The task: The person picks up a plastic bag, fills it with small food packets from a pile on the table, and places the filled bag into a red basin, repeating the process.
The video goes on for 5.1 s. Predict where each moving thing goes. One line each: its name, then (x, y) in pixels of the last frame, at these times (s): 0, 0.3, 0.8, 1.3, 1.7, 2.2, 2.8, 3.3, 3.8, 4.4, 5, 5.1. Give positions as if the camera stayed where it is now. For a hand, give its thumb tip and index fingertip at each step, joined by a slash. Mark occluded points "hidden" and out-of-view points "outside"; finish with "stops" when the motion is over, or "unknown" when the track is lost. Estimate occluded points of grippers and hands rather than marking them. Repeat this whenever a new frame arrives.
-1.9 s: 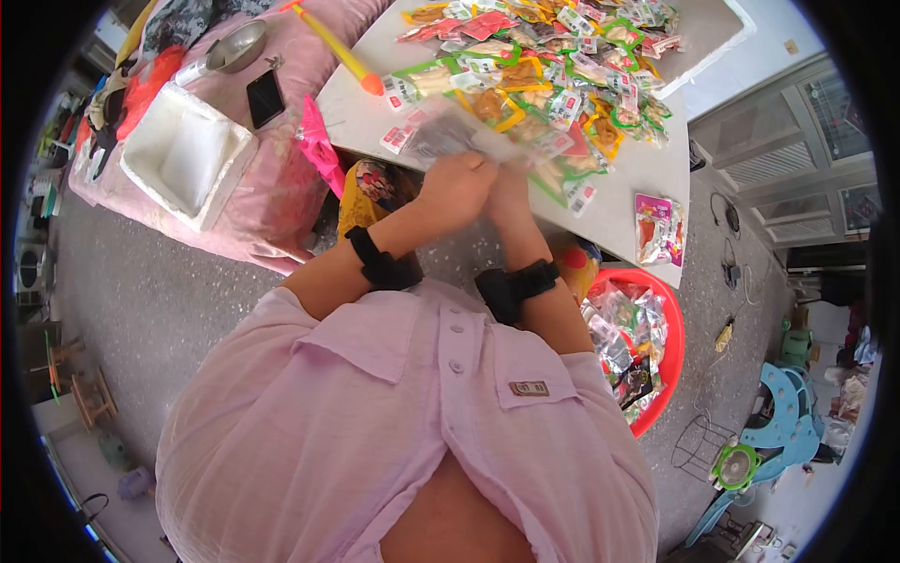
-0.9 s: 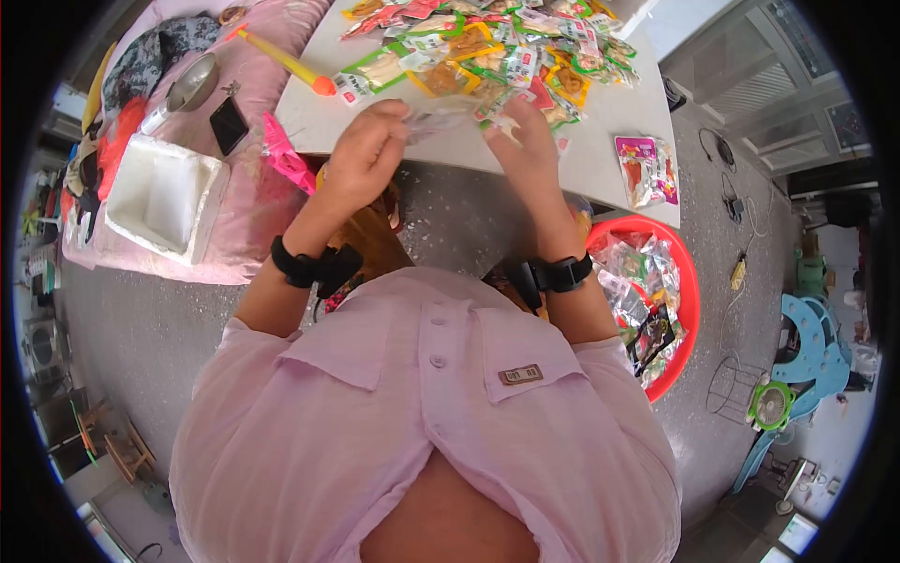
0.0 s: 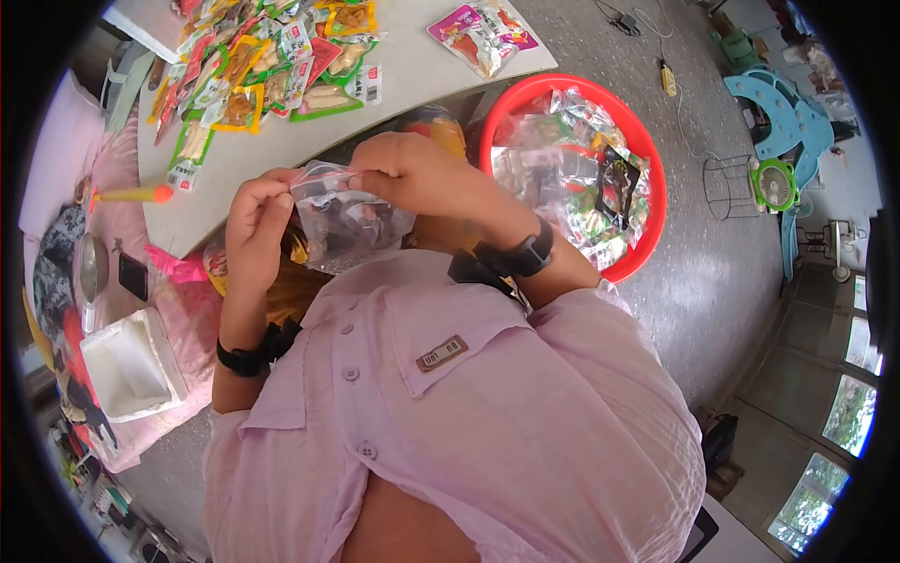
clear plastic bag of dark snack packets: (349, 215) (532, 129) (615, 145) hidden hidden hidden hidden hidden hidden hidden hidden hidden
clear zip plastic bag: hidden hidden hidden hidden hidden (137, 354) (118, 343) (224, 240) (220, 233) (223, 240) (213, 243) (204, 238)
left hand: (281, 198)/(284, 187) (288, 198)/(293, 192) (295, 220)/(297, 219) (279, 228)/(281, 229) (202, 261)/(198, 258) (146, 360)/(146, 364) (132, 346)/(135, 346) (255, 235)/(254, 234) (266, 227)/(273, 228) (267, 233)/(274, 232) (244, 240)/(240, 239) (228, 237)/(222, 236)
right hand: (359, 186)/(364, 178) (590, 115)/(586, 115) (635, 135)/(638, 139) (542, 165)/(543, 164) (440, 128)/(440, 117) (405, 149)/(401, 143) (402, 147)/(397, 140) (267, 203)/(268, 201) (262, 209)/(263, 217) (260, 212)/(261, 220) (248, 218)/(249, 226) (244, 209)/(245, 216)

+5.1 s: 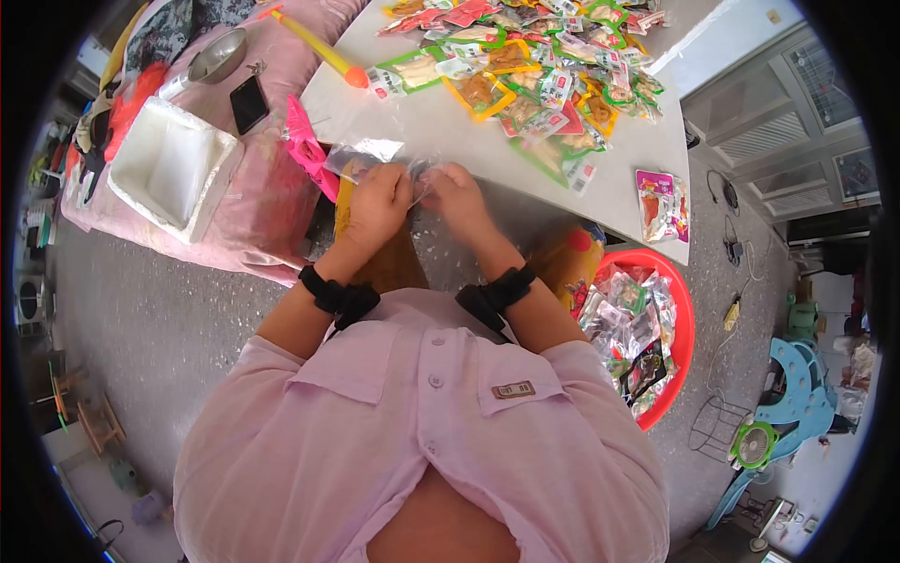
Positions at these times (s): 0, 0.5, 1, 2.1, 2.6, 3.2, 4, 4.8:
clear zip plastic bag: (382, 155) (428, 116) (426, 116) (440, 126) stops
green-edged snack packet: (533, 120) (533, 120) (548, 132) (481, 134) (457, 118) stops
green-edged snack packet: hidden hidden hidden (580, 137) (580, 137) (581, 141) (597, 151) (532, 211)
left hand: (406, 178)/(403, 172) (445, 150)/(441, 148) (454, 145)/(449, 144) (486, 162)/(484, 156) (479, 160)/(478, 152) (471, 156)/(471, 150) (479, 161)/(477, 140) (510, 196)/(509, 194)
right hand: (435, 171)/(427, 176) (565, 135)/(567, 136) (547, 123)/(556, 107) (506, 149)/(500, 140) (486, 136)/(479, 134) (609, 144)/(624, 140) (622, 162)/(626, 150) (549, 215)/(546, 199)

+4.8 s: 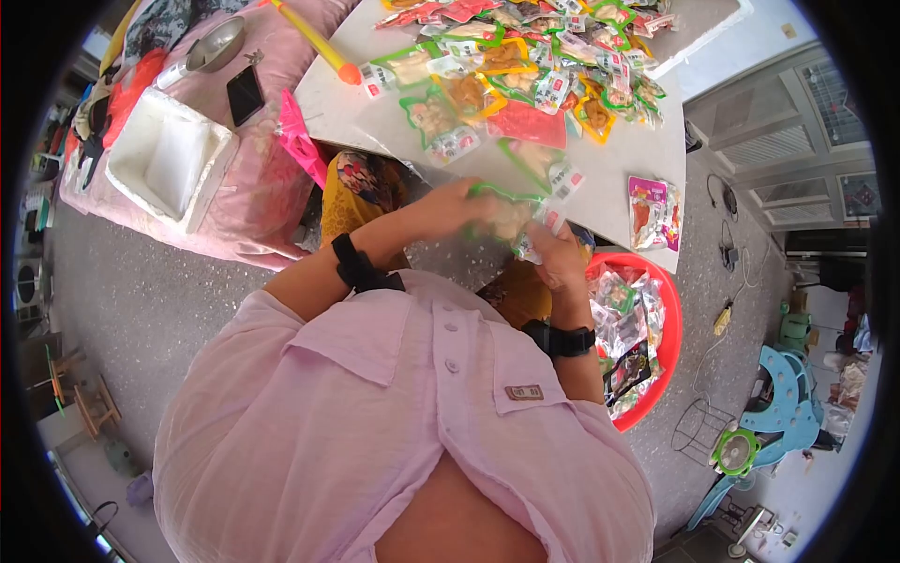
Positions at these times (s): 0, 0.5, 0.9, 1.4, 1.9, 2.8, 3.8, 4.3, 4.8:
clear zip plastic bag: (429, 124) (432, 121) (428, 120) (417, 124) (421, 112) (411, 116) (419, 130) stops
green-edged snack packet: (439, 122) (439, 121) (430, 118) (425, 120) (409, 114) (405, 119) (404, 128) stops
green-edged snack packet: (513, 220) (514, 185) (489, 158) (443, 139) (429, 121) (431, 122) stops
green-edged snack packet: hidden hidden hidden hidden hidden (562, 92) (503, 216) (472, 279) (472, 279)
left hand: (493, 203)/(494, 199) (456, 170)/(449, 167) (462, 164)/(458, 161) (455, 176)/(450, 173) (451, 165)/(449, 163) (450, 171)/(449, 156) (469, 203)/(470, 197) (435, 193)/(435, 189) (422, 188)/(422, 181)
right hand: (532, 223)/(530, 206) (533, 194)/(534, 187) (502, 173)/(501, 163) (472, 159)/(466, 147) (449, 139)/(443, 139) (568, 92)/(571, 88) (538, 209)/(536, 204) (546, 228)/(543, 225) (562, 240)/(558, 235)

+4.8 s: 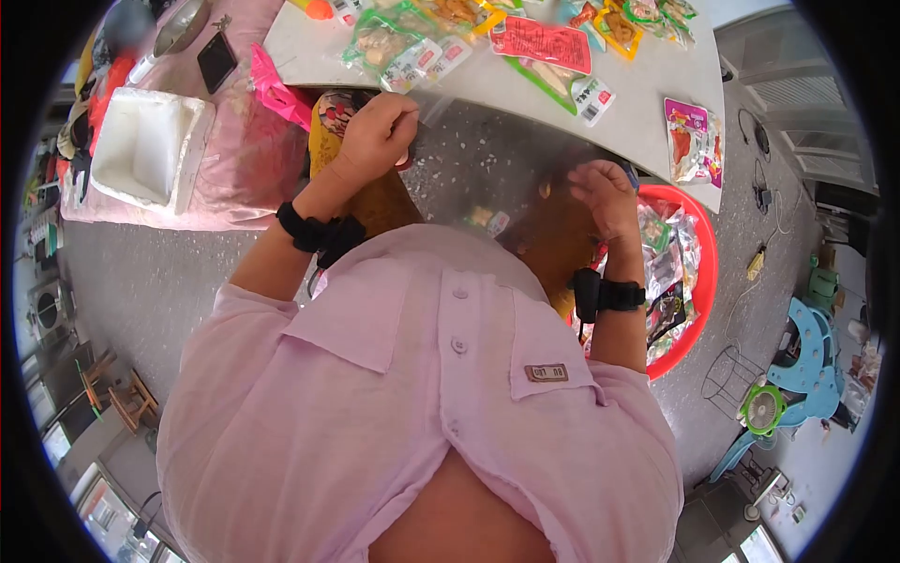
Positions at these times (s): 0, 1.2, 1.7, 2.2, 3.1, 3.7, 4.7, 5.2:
left hand: (414, 116)/(412, 108) (378, 149)/(377, 140) (376, 148)/(376, 142) (375, 144)/(376, 138) (370, 150)/(368, 144) (364, 20)/(365, 14) outside outside
right hand: (593, 170)/(587, 163) (628, 189)/(626, 181) (630, 183)/(627, 177) (631, 200)/(629, 191) (587, 177)/(584, 173) (553, 162)/(549, 158) (552, 164)/(548, 158) (559, 137)/(546, 131)

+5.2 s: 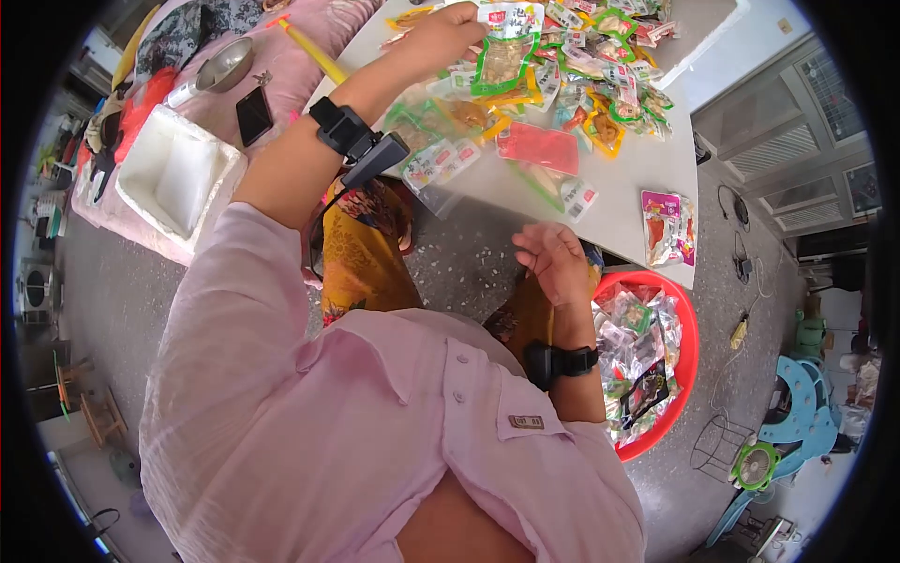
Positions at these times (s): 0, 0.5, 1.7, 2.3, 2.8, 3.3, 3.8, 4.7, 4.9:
green-edged snack packet: (413, 151) (413, 151) (406, 142) (405, 137) (402, 135) (398, 136) (397, 138) (411, 136) (410, 132)
green-edged snack packet: (506, 49) (523, 218) (513, 244) (514, 195) (464, 152) (435, 134) (429, 131) (442, 135) (445, 132)
left hand: (485, 29)/(485, 35) (503, 271)/(517, 259) (473, 208)/(469, 182) (451, 175)/(446, 176) (458, 177)/(457, 167) (459, 189)/(457, 180) (452, 184)/(453, 175) (428, 202)/(438, 183) (426, 186)/(433, 175)
right hand: (549, 232)/(538, 227) (571, 227)/(540, 200) (540, 245)/(539, 234) (536, 199)/(535, 182) (495, 166)/(494, 153) (464, 173)/(458, 161) (463, 145)/(447, 142) (477, 177)/(473, 168) (496, 183)/(497, 179)

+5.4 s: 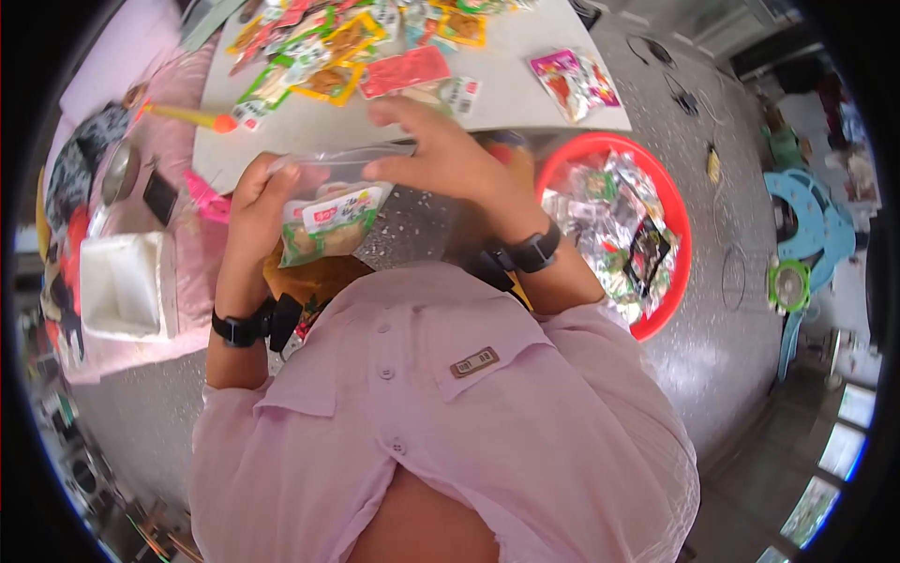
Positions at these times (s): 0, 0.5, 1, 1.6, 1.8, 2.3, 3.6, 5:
clear zip plastic bag: (335, 205) (434, 207) (636, 224) (631, 310) (635, 316) (638, 284) hidden hidden
green-edged snack packet: (333, 224) (438, 215) (632, 227) (631, 312) (631, 318) (634, 286) hidden hidden
left hand: (290, 166)/(303, 164) (358, 176)/(366, 173) (348, 213)/(350, 215) (351, 210)/(354, 213) (352, 212)/(354, 214) (352, 212)/(352, 214) (177, 471)/(173, 460) (148, 440)/(146, 436)
right hand: (375, 162)/(374, 112) (460, 198)/(463, 194) (655, 230)/(652, 231) (659, 316)/(657, 319) (659, 320)/(657, 324) (665, 295)/(663, 297) (534, 168)/(534, 165) (520, 176)/(520, 172)

